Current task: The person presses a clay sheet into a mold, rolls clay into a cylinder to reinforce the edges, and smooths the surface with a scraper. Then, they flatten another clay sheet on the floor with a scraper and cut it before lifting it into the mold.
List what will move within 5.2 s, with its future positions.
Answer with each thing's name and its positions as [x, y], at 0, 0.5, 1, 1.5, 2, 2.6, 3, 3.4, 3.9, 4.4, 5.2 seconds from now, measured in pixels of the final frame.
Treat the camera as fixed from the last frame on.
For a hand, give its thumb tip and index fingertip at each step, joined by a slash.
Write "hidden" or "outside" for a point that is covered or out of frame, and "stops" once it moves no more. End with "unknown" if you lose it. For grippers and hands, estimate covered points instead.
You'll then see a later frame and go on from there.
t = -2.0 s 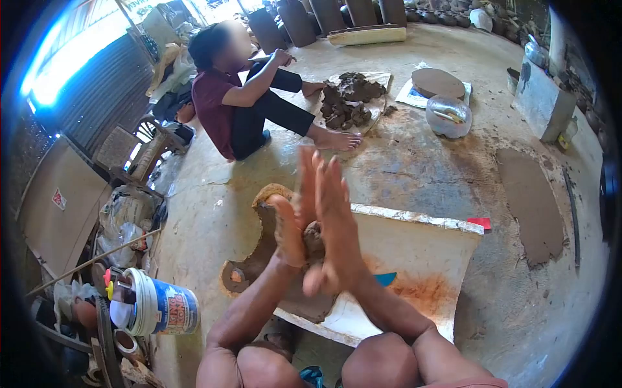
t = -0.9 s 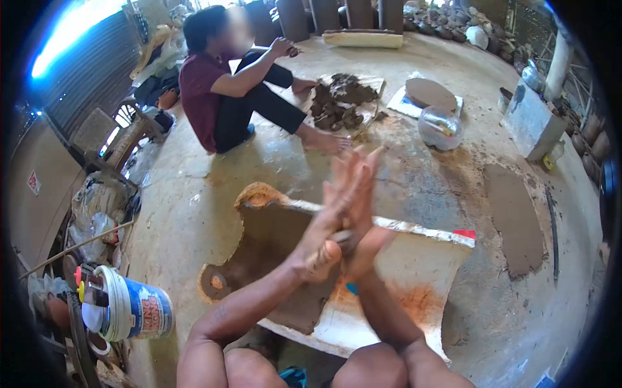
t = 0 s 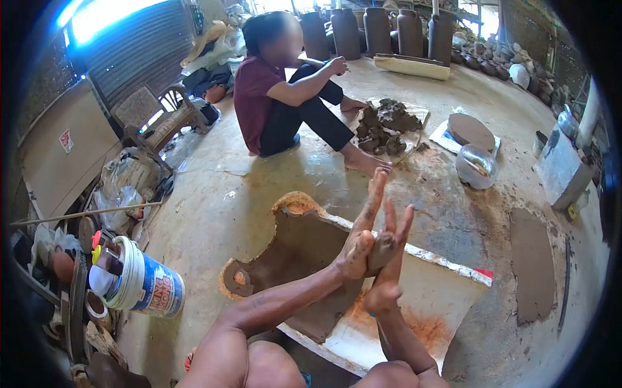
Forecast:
brown clay roll: [381, 252] [368, 216] [385, 216] [388, 220] [393, 230] [335, 191] [334, 168] [309, 153] [287, 155] [287, 162] [270, 171]
left hand: [366, 241]/[396, 186] [379, 211]/[382, 189] [354, 206]/[373, 168] [362, 230]/[387, 202] [366, 237]/[392, 189] [307, 167]/[337, 153] [294, 165]/[336, 139] [281, 147]/[312, 126] [265, 157]/[313, 138] [260, 158]/[296, 142] [248, 179]/[256, 168]
right hand: [391, 273]/[413, 207] [427, 230]/[440, 187] [393, 242]/[408, 181] [412, 214]/[428, 183] [427, 211]/[434, 175] [435, 215]/[442, 168] [341, 183]/[373, 149] [289, 167]/[315, 148] [265, 159]/[315, 126] [284, 161]/[323, 131] [269, 161]/[276, 141]

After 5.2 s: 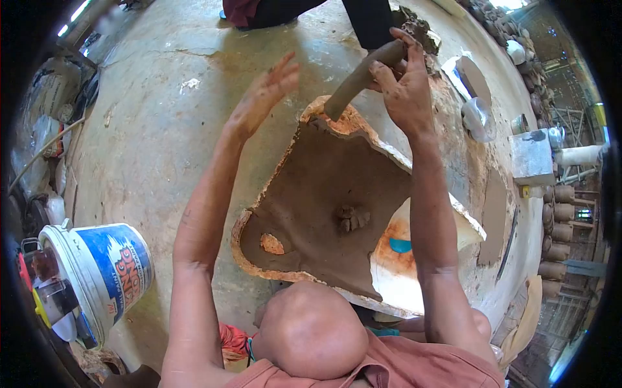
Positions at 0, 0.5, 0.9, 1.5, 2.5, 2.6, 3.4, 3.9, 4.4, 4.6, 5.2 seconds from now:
brown clay roll: [362, 78] [337, 96] [339, 96] [347, 99] [345, 118] [346, 117] [354, 124] hidden hidden hidden [345, 116]
left hand: [293, 73]/[290, 51] [325, 132]/[315, 89] [328, 124]/[323, 101] [334, 113]/[332, 100] [341, 112]/[328, 99] [347, 112]/[335, 97] [352, 126]/[349, 106] [353, 155]/[354, 96] [357, 146]/[350, 99] [356, 149]/[350, 95] [342, 144]/[337, 80]
right hand: [371, 61]/[387, 33] [348, 77]/[358, 60] [347, 77]/[358, 62] [354, 88]/[366, 81] [356, 121]/[357, 118] [357, 120]/[360, 118] [357, 129]/[368, 128] [371, 124]/[387, 137] [350, 125]/[362, 134] [348, 120]/[358, 133] [333, 115]/[346, 122]

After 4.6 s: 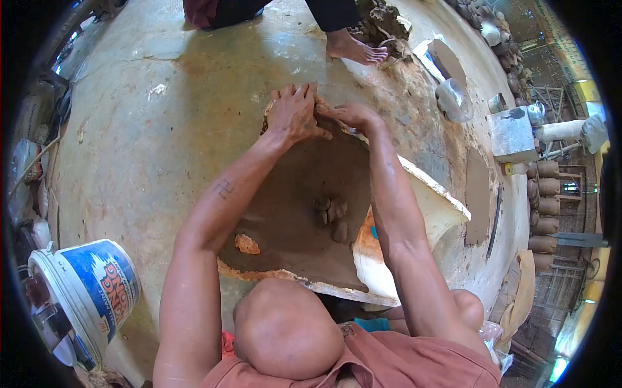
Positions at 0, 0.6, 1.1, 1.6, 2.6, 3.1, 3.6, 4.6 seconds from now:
brown clay roll: hidden [311, 106] [290, 110] [292, 105] [289, 117] [286, 116] [293, 107] [291, 106]
left hand: [325, 139]/[315, 85] [310, 135]/[300, 70] [301, 132]/[281, 84] [296, 125]/[282, 88] [290, 142]/[283, 93] [292, 137]/[278, 92] [301, 108]/[276, 88] [309, 111]/[303, 94]
right hand: [315, 110]/[328, 123] [298, 107]/[315, 113] [297, 106]/[315, 98] [297, 118]/[298, 79] [287, 110]/[290, 88] [288, 104]/[291, 87] [292, 81]/[295, 90] [287, 100]/[312, 81]

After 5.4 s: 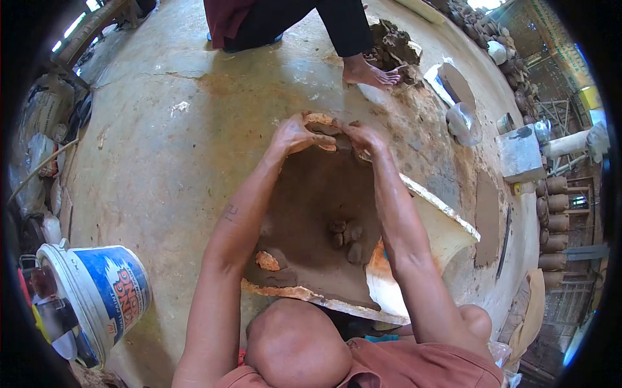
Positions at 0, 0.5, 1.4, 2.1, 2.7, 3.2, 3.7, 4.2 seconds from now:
left hand: [331, 133]/[312, 113] [328, 140]/[313, 126] [329, 159]/[310, 101] [317, 136]/[298, 108] [285, 104]/[293, 109] [304, 121]/[301, 108] [304, 121]/[302, 112] [305, 126]/[304, 112]
right hand: [331, 124]/[344, 129] [337, 142]/[353, 150] [338, 146]/[340, 113] [318, 120]/[325, 105] [319, 146]/[294, 131] [327, 134]/[324, 116] [352, 153]/[353, 143] [357, 170]/[372, 166]

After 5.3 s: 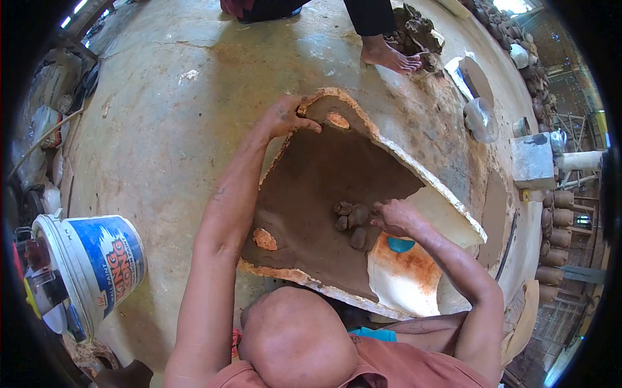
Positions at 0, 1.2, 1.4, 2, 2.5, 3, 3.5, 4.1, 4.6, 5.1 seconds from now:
clump of clay scraps: [353, 219] [346, 221] [348, 225] [356, 233] [353, 231] [360, 212] [347, 231] [352, 203] [327, 194] [310, 215]
left hand: [320, 129]/[322, 92] [327, 138]/[330, 92] [320, 135]/[324, 88] [320, 134]/[324, 87] [326, 136]/[329, 92] [325, 136]/[327, 90] [320, 133]/[327, 90] [335, 108]/[324, 56] [346, 158]/[358, 144] [319, 206]/[339, 163]
right hand: [374, 220]/[379, 207] [355, 235]/[346, 207] [357, 232]/[344, 211] [368, 247]/[350, 226] [362, 243]/[353, 230] [363, 230]/[360, 214] [352, 242]/[341, 220] [359, 219]/[351, 195] [328, 213]/[338, 159] [327, 225]/[323, 194]

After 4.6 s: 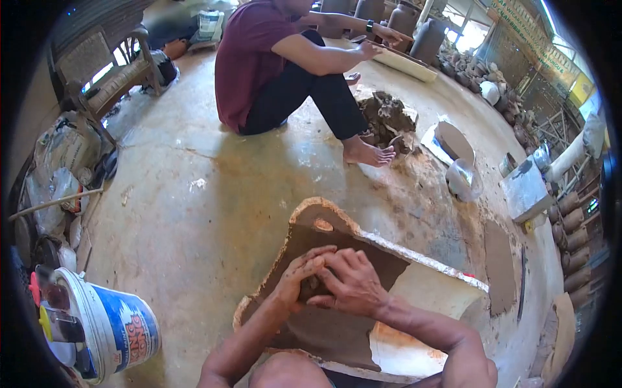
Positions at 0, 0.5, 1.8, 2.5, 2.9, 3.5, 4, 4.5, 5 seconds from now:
clump of clay scraps: [314, 286] [305, 304] [216, 304] stops
left hand: [320, 258]/[333, 245] [303, 295]/[320, 262] [222, 293]/[213, 285] [225, 291]/[219, 289] stops
right hand: [313, 300]/[316, 260] [313, 309]/[307, 286] [344, 240]/[343, 214] [329, 238]/[350, 220] [333, 240]/[350, 218] [342, 245]/[347, 213] [329, 241]/[317, 198] [337, 238]/[336, 195] [341, 242]/[346, 197]

